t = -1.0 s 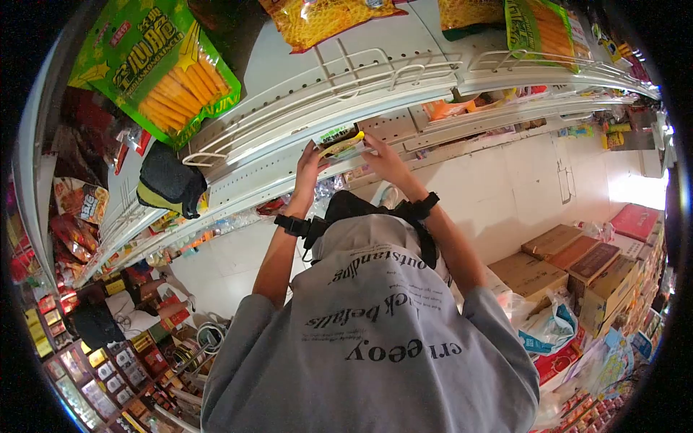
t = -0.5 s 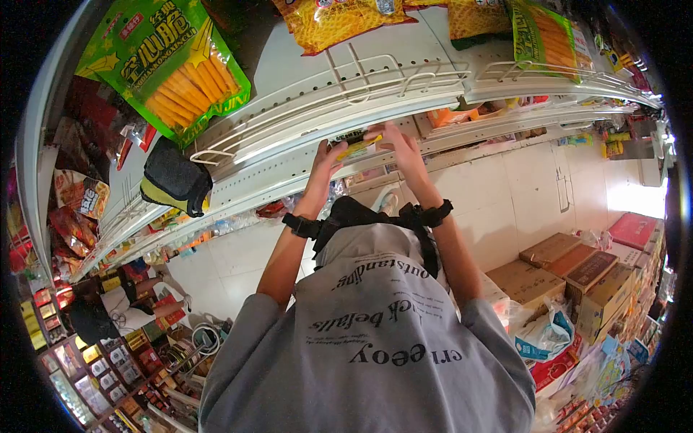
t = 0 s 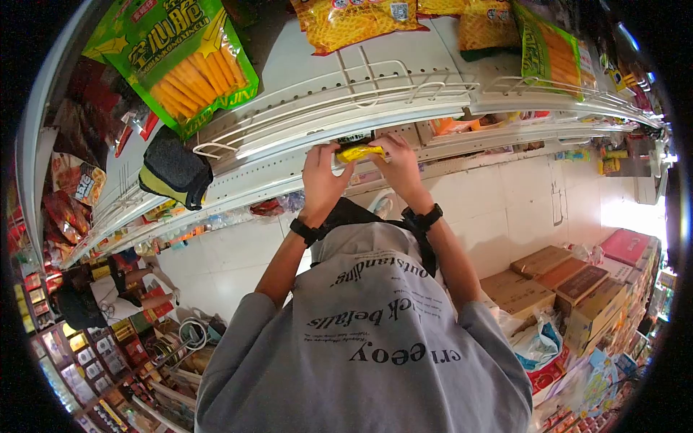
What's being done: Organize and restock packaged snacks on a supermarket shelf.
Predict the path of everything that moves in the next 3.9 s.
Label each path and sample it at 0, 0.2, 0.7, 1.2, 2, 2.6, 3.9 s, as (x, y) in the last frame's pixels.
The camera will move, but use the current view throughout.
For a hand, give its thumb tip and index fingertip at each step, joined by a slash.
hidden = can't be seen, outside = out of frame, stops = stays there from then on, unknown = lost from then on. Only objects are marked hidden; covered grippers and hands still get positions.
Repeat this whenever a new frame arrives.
left hand: (352, 164)/(337, 145) (350, 161)/(342, 151) (345, 156)/(342, 145) (344, 149)/(341, 141) (345, 166)/(345, 153) (344, 162)/(345, 154) (343, 198)/(346, 190)
right hand: (373, 156)/(374, 145) (373, 155)/(374, 146) (366, 152)/(370, 147) (367, 146)/(371, 141) (382, 163)/(371, 148) (369, 156)/(372, 148) (374, 207)/(378, 202)

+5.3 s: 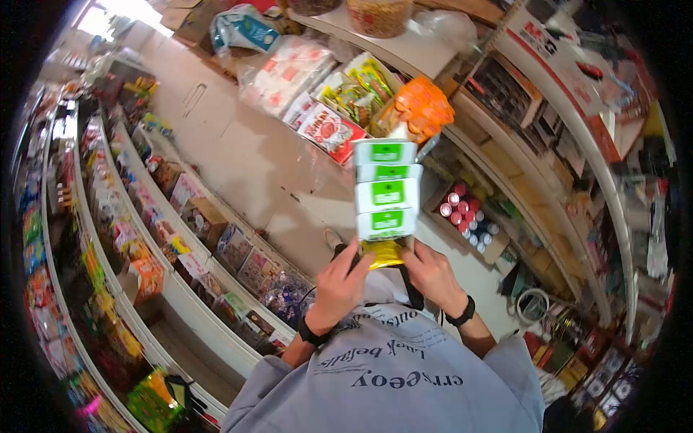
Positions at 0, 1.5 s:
display box of green-and-white and yellow snack packets: (387, 201) (233, 87)
left hand: (358, 268)/(366, 254) (214, 109)/(218, 101)
right hand: (410, 267)/(405, 259) (237, 112)/(236, 104)

